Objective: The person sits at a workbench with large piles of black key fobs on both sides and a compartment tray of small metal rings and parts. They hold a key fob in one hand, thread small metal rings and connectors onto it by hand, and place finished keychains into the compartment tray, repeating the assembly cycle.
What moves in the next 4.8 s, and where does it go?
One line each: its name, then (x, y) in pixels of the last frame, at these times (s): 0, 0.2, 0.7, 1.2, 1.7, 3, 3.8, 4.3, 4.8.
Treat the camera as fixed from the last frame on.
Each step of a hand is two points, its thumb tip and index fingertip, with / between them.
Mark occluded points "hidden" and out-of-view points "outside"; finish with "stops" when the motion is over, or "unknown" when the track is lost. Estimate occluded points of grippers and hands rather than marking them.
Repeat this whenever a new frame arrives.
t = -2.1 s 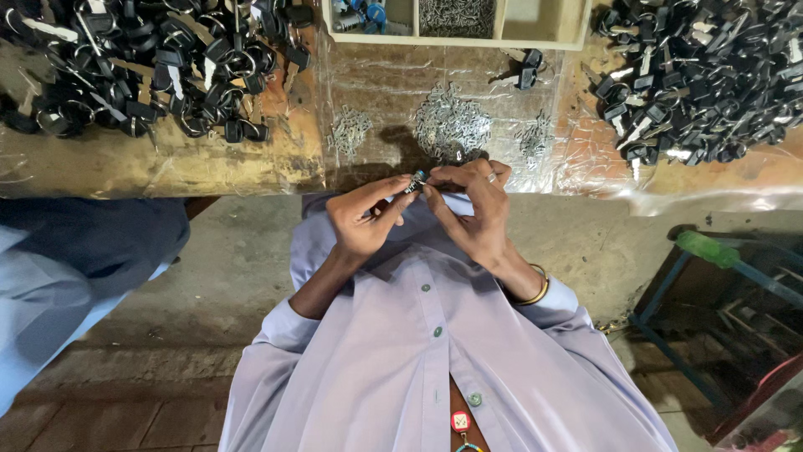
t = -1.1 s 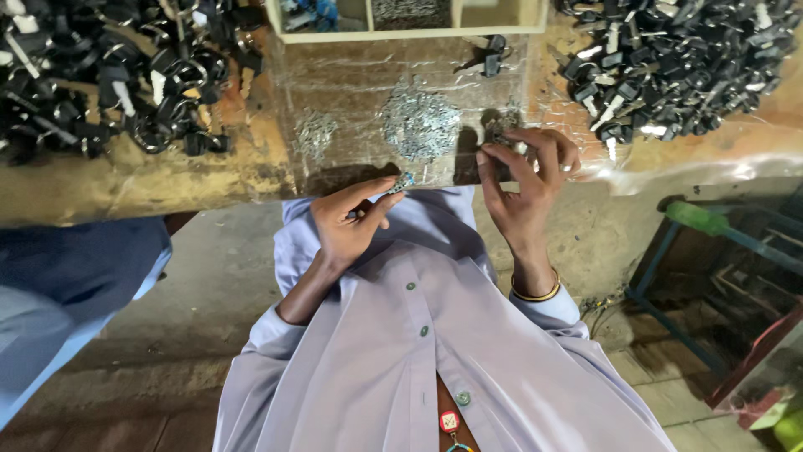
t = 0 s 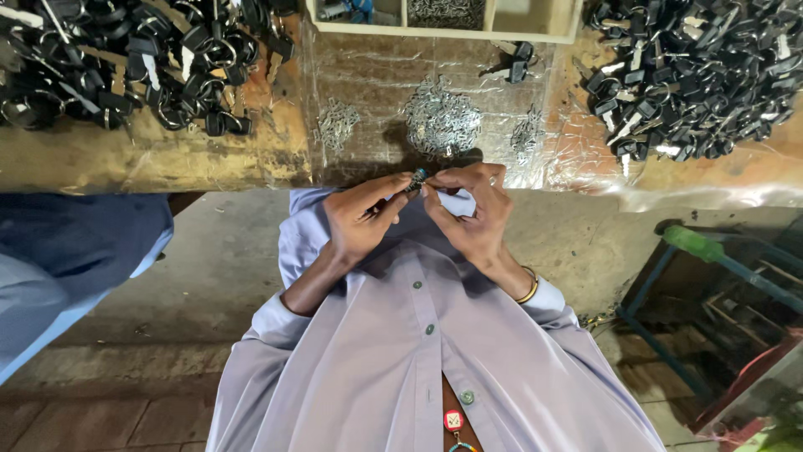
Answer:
lock cylinder with blue cap: (417, 181) (415, 180) (335, 187) (343, 185) (402, 181) (393, 183) (393, 181) (395, 183) (342, 187)
left hand: (404, 195)/(403, 175) (401, 197)/(401, 181) (337, 200)/(323, 188) (345, 197)/(331, 185) (398, 198)/(390, 178) (389, 199)/(383, 182) (389, 196)/(381, 178) (379, 198)/(379, 187) (342, 202)/(328, 189)
right hand: (428, 189)/(441, 176) (423, 193)/(426, 184) (359, 171)/(362, 144) (379, 198)/(381, 164) (422, 189)/(418, 179) (426, 194)/(438, 173) (414, 197)/(408, 183) (403, 193)/(406, 184) (368, 192)/(354, 164)

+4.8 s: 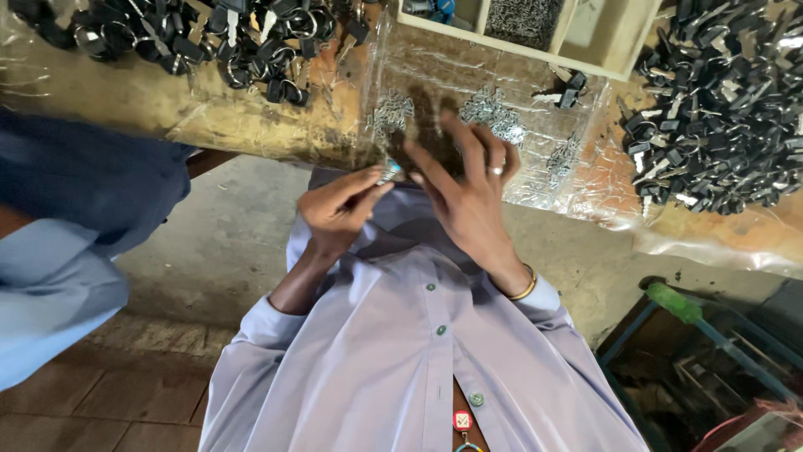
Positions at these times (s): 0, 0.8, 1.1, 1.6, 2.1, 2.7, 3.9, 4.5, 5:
lock cylinder with blue cap: (390, 172) (420, 175) (431, 175) (437, 178) (462, 213) (463, 181) hidden hidden hidden
pair of black-headed keys: (567, 89) (567, 89) (567, 89) (567, 89) (567, 89) (508, 178) hidden hidden hidden
left hand: (386, 187)/(377, 171) (416, 191)/(408, 173) (427, 191)/(418, 171) (424, 194)/(424, 182) (458, 221)/(465, 203) (457, 183)/(466, 165) (475, 210)/(470, 193) (457, 45)/(454, 31) outside
right hand: (415, 181)/(413, 150) (450, 184)/(457, 176) (445, 185)/(447, 179) (441, 196)/(456, 185) (511, 163)/(514, 162) (513, 188)/(519, 171) outside (697, 142)/(710, 134) (644, 120)/(651, 96)

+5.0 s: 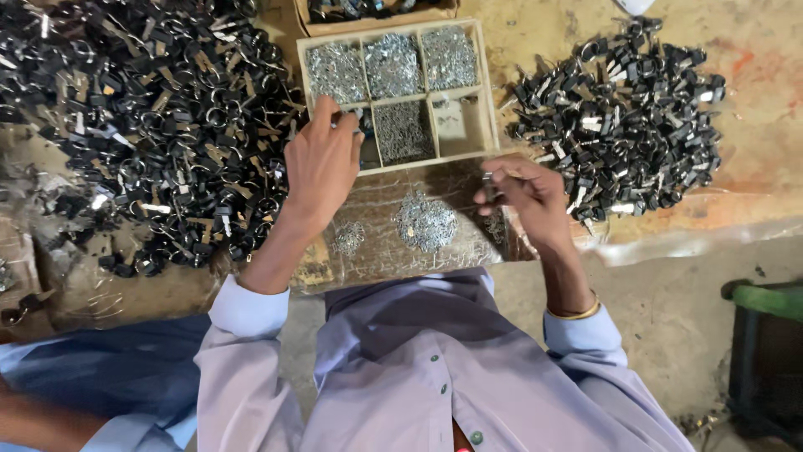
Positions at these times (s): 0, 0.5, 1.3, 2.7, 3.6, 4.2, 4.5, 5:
pair of black-headed keys: (489, 187) (471, 178) hidden hidden hidden (454, 175) stops
left hand: (358, 136)/(348, 131) (360, 137)/(352, 131) (377, 137)/(379, 119) (377, 143)/(375, 130) (375, 143)/(375, 130) (377, 144)/(376, 131) (375, 141)/(373, 125) (375, 139)/(374, 120)
right hand: (499, 178)/(492, 164) (471, 184)/(473, 168) (411, 134)/(415, 126) (391, 131)/(384, 122) (389, 134)/(383, 128) (395, 135)/(386, 121) (404, 132)/(403, 121) (396, 121)/(395, 117)

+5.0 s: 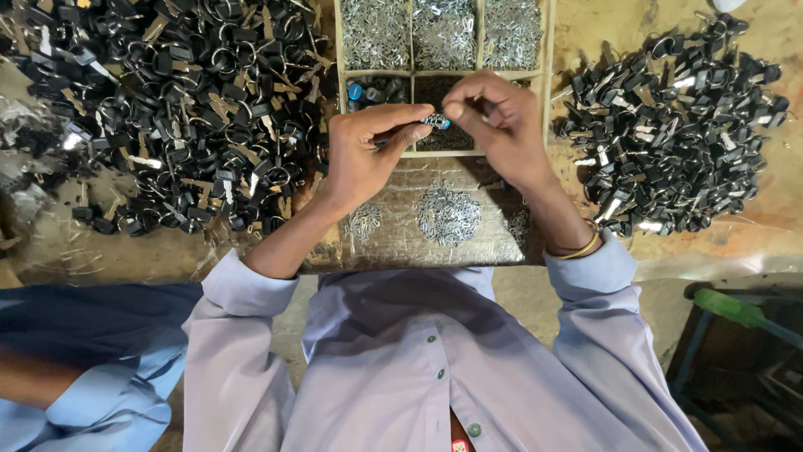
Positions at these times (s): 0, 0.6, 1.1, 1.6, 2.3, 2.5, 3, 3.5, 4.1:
lock cylinder with blue cap: (437, 122) (437, 122) (434, 123) (434, 118) (438, 118) (437, 118) (434, 116) (435, 128) (425, 276)
left hand: (425, 129)/(427, 106) (424, 132)/(425, 116) (422, 133)/(423, 119) (423, 131)/(423, 115) (425, 130)/(423, 116) (425, 131)/(423, 117) (423, 129)/(421, 115) (422, 137)/(420, 128) (415, 283)/(415, 266)
right hand: (450, 109)/(451, 104) (456, 108)/(449, 98) (446, 120)/(441, 111) (453, 115)/(450, 104) (453, 104)/(462, 100) (448, 113)/(448, 106) (491, 111)/(488, 100) (512, 212)/(526, 202) (490, 276)/(518, 240)

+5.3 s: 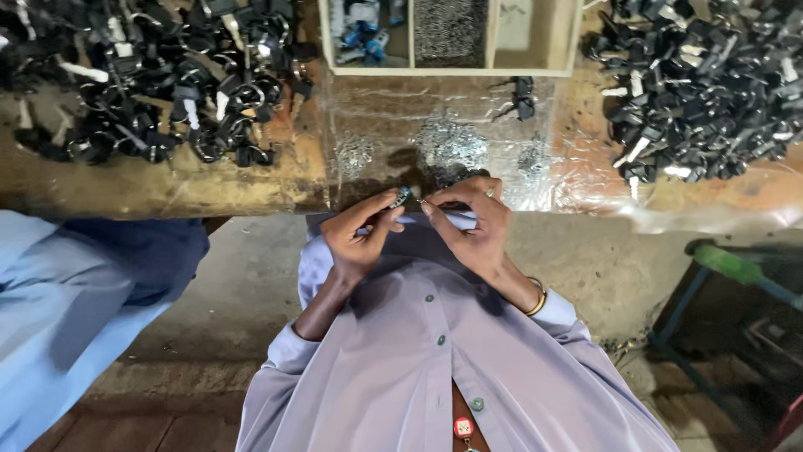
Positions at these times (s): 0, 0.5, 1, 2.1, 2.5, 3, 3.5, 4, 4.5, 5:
lock cylinder with blue cap: (400, 197) (386, 205) (346, 207) (403, 204) (407, 201) (403, 206) (384, 202) (397, 200) (402, 200) (411, 205)
left hand: (392, 209)/(390, 192) (375, 218)/(373, 203) (346, 220)/(336, 206) (395, 218)/(390, 200) (399, 216)/(396, 199) (394, 219)/(390, 203) (381, 217)/(374, 201) (393, 213)/(389, 196) (392, 216)/(391, 199) (403, 216)/(400, 200)
right hand: (431, 205)/(439, 196) (401, 215)/(392, 196) (368, 224)/(375, 169) (431, 207)/(428, 199) (418, 208)/(432, 191) (413, 212)/(420, 199) (412, 221)/(425, 190) (424, 211)/(419, 200) (407, 211)/(415, 193) (502, 198)/(520, 179)

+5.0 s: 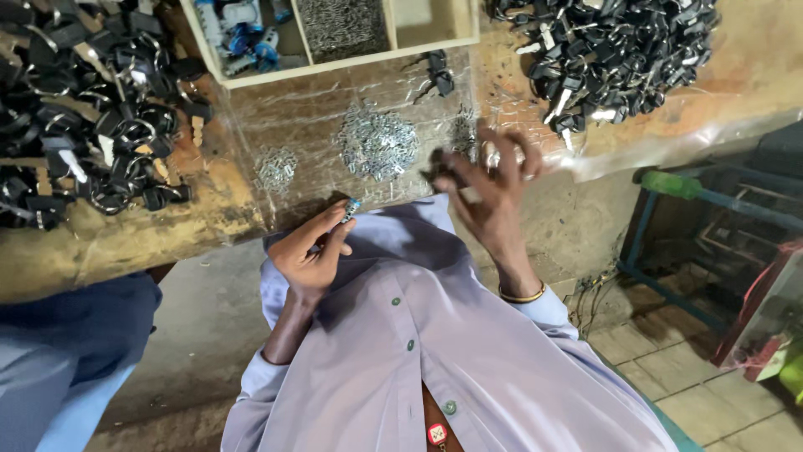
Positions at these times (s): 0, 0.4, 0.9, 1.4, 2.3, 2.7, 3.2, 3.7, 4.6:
lock cylinder with blue cap: (350, 210) (344, 208) (342, 207) (340, 208) (278, 231) (286, 231) (289, 230) (319, 221) (341, 212)
left hand: (345, 223)/(337, 208) (344, 221)/(334, 205) (341, 220)/(331, 204) (336, 222)/(326, 206) (280, 245)/(265, 235) (287, 244)/(273, 234) (290, 242)/(275, 232) (318, 235)/(306, 224) (336, 228)/(327, 213)
right hand: (440, 181)/(453, 158) (427, 202)/(458, 148) (435, 203)/(438, 192) (362, 220)/(356, 207) (300, 240)/(289, 188) (305, 244)/(294, 182) (308, 239)/(304, 187) (355, 223)/(355, 218) (348, 225)/(350, 204)

